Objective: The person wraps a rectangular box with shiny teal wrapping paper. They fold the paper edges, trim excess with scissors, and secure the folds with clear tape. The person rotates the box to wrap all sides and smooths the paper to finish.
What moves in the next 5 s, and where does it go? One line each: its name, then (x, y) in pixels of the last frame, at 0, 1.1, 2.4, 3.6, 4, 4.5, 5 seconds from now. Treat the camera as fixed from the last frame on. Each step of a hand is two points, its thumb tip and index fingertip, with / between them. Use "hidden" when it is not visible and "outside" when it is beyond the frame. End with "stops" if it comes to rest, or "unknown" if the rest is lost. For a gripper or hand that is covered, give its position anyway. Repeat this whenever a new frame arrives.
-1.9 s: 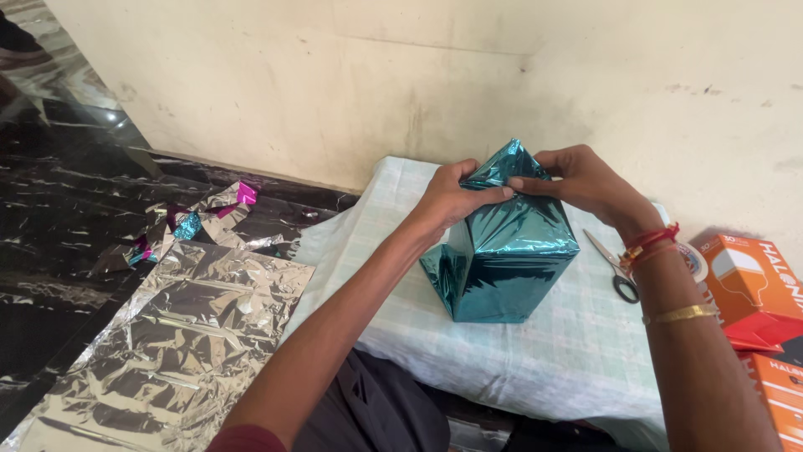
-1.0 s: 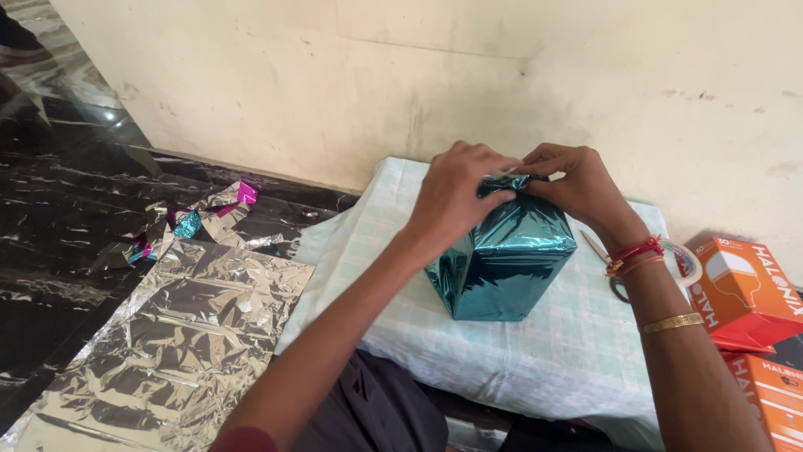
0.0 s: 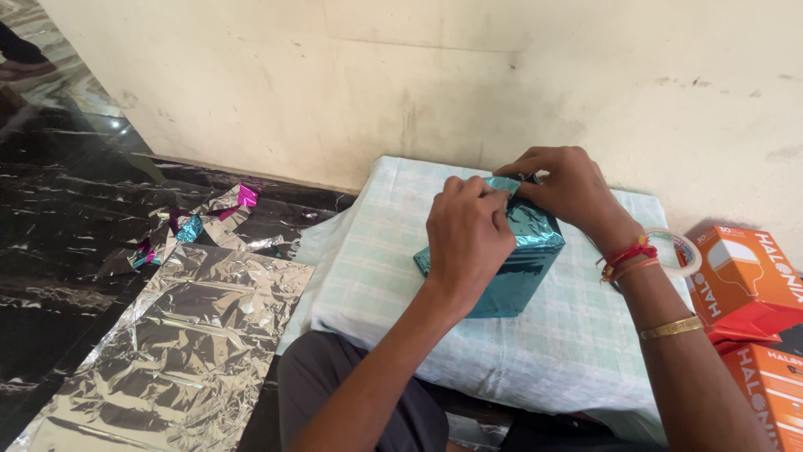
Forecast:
box wrapped in shiny teal paper: (519, 255) (519, 243) (503, 249) (503, 243) stops
left hand: (499, 206)/(505, 196) (494, 196)/(501, 189) (494, 160)/(496, 133) (496, 190)/(488, 185) (499, 191)/(490, 185) (507, 195)/(493, 184) (508, 200)/(498, 183)
right hand: (525, 189)/(505, 171) (627, 277)/(629, 268) (494, 181)/(495, 178) (516, 192)/(520, 192) (518, 182)/(523, 196) (518, 178)/(524, 193) (538, 155)/(524, 180)

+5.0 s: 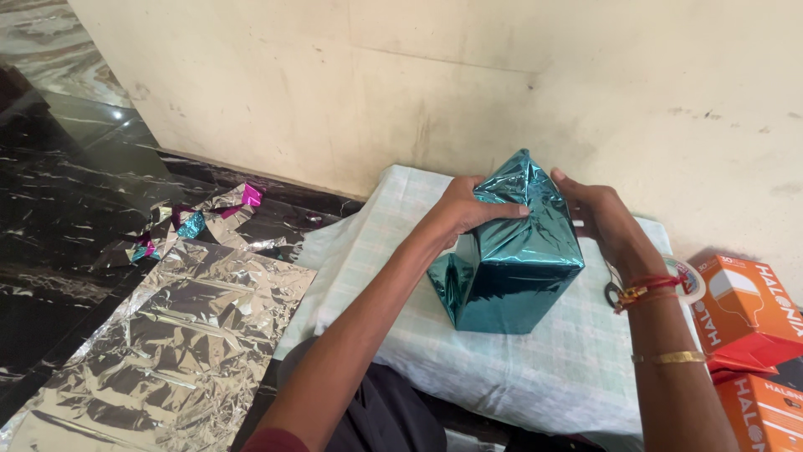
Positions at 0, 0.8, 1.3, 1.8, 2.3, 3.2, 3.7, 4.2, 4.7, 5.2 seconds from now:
black-handled scissors: (612, 284) (612, 284) (612, 284) (612, 284) (612, 284) (638, 292) (591, 207) (571, 205) (568, 202) (600, 204)
left hand: (526, 214)/(514, 198) (526, 195)/(492, 176) (534, 161)/(520, 163) (526, 204)/(509, 198) (523, 212)/(513, 198) (524, 212)/(512, 198) (523, 213)/(513, 200) (525, 219)/(512, 201) (523, 213)/(517, 188) (524, 212)/(512, 204)
right hand: (557, 173)/(539, 197) (527, 201)/(531, 201) (520, 202)/(530, 208) (532, 198)/(529, 194) (581, 194)/(573, 183) (646, 305)/(654, 313) (628, 231)/(609, 205) (603, 220)/(582, 201) (592, 223)/(568, 204) (633, 226)/(617, 202)

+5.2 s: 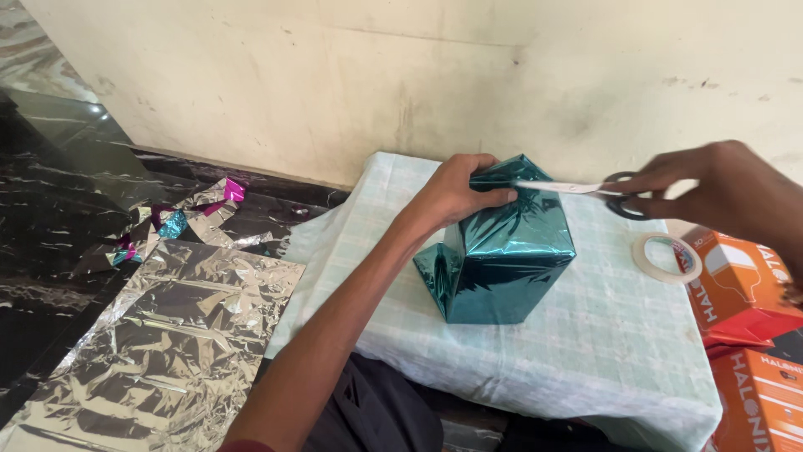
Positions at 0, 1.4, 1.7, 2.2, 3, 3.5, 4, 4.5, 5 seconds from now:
box wrapped in shiny teal paper: (506, 249) (506, 254) (514, 261) (523, 249) stops
black-handled scissors: (596, 190) (567, 188) (570, 185) (579, 185) (574, 184) (574, 186) (572, 185) (587, 186) (605, 286)
left hand: (515, 200)/(502, 192) (512, 201)/(522, 190) (529, 219)/(524, 216) (555, 269)/(523, 183) (519, 193)/(521, 148) (510, 202)/(519, 193) (490, 208)/(504, 211) (542, 284)/(511, 211) (538, 267)/(511, 211)
right hand: (633, 210)/(614, 185) (587, 207)/(569, 190) (585, 200)/(573, 190) (593, 200)/(570, 185) (588, 203)/(567, 184) (582, 201)/(578, 189) (581, 198)/(577, 193) (611, 197)/(595, 184) (621, 301)/(623, 288)

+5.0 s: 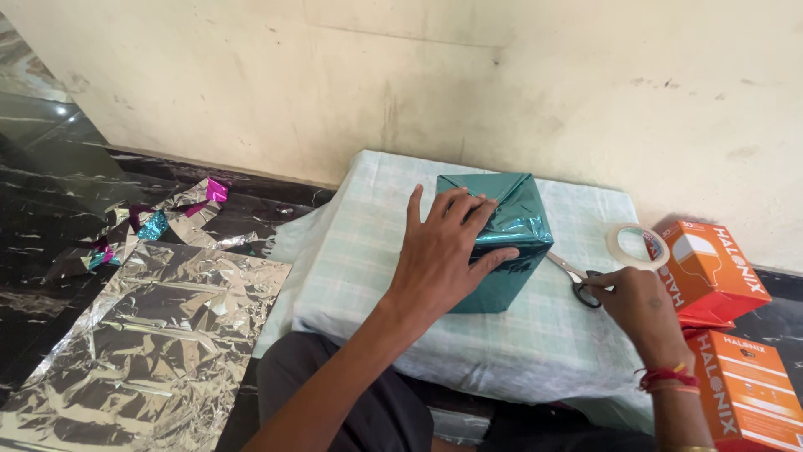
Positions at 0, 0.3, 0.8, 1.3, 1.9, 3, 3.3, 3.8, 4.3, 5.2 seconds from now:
left hand: (515, 258)/(489, 206) (514, 258)/(489, 207) (516, 261)/(492, 207) (516, 261)/(492, 208) (491, 239)/(448, 163) (506, 218)/(457, 144) (507, 209)/(476, 160) (474, 204)/(462, 147) (486, 200)/(483, 172) (489, 206)/(486, 198)
right hand: (592, 290)/(594, 279) (572, 213)/(579, 196) (530, 191)/(524, 177) (533, 177)/(533, 169) (509, 201)/(519, 177) (517, 212)/(519, 179) (517, 195)/(518, 181) (514, 193)/(515, 180) (515, 194)/(515, 178) (529, 190)/(515, 177)

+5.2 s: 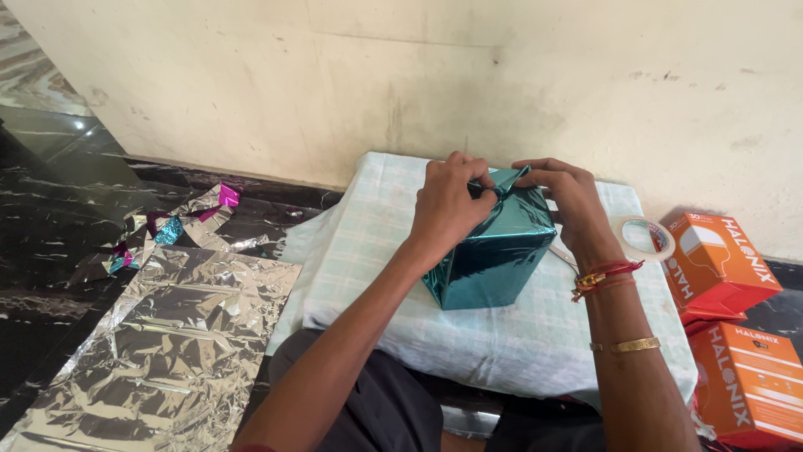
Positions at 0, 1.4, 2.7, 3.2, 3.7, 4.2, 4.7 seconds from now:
box wrapped in shiny teal paper: (491, 241) (493, 241) (488, 240) (478, 242) (478, 241) (472, 243) (482, 244)
left hand: (491, 197)/(488, 189) (490, 194)/(490, 189) (492, 183)/(484, 184) (487, 196)/(483, 188) (489, 86)/(495, 78) (514, 99)/(516, 96) (538, 109)/(533, 99)
right hand: (530, 181)/(516, 169) (515, 173)/(517, 149) (503, 199)/(505, 189) (490, 244)/(495, 202) (485, 253)/(492, 206) (481, 254)/(498, 211) (638, 259)/(653, 240)

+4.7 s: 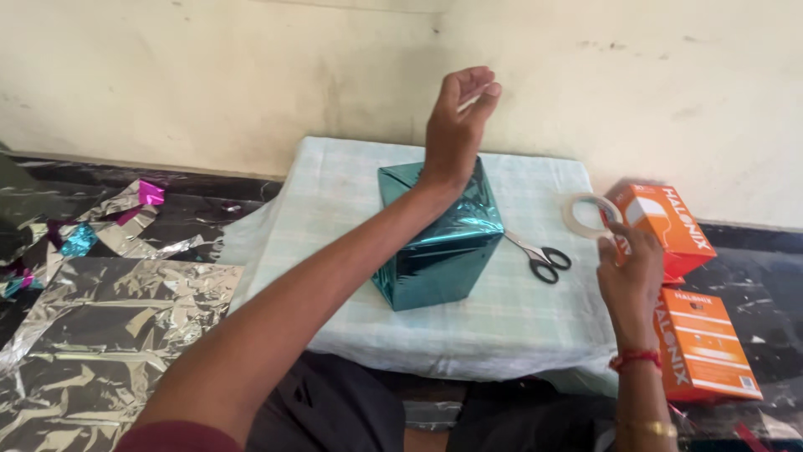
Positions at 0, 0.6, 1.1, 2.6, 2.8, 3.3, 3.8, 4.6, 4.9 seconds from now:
roll of clear tape: (591, 216) (584, 159) (547, 139) (541, 153) (545, 150) (545, 154) (547, 154) (553, 184) (548, 198)
left hand: (495, 87)/(489, 75) (514, 89)/(516, 89) (533, 109)/(541, 86) (556, 171)/(566, 110) (555, 172)/(567, 110) (547, 181)/(566, 118) (549, 182)/(568, 119) (563, 181)/(565, 146) (572, 199)/(584, 127)
right hand: (598, 241)/(612, 220) (593, 187)/(589, 172) (584, 142)/(559, 136) (593, 130)/(585, 133) (585, 141)/(572, 145) (581, 143)/(589, 147) (586, 147)/(568, 153) (591, 138)/(587, 144) (581, 149)/(581, 151)

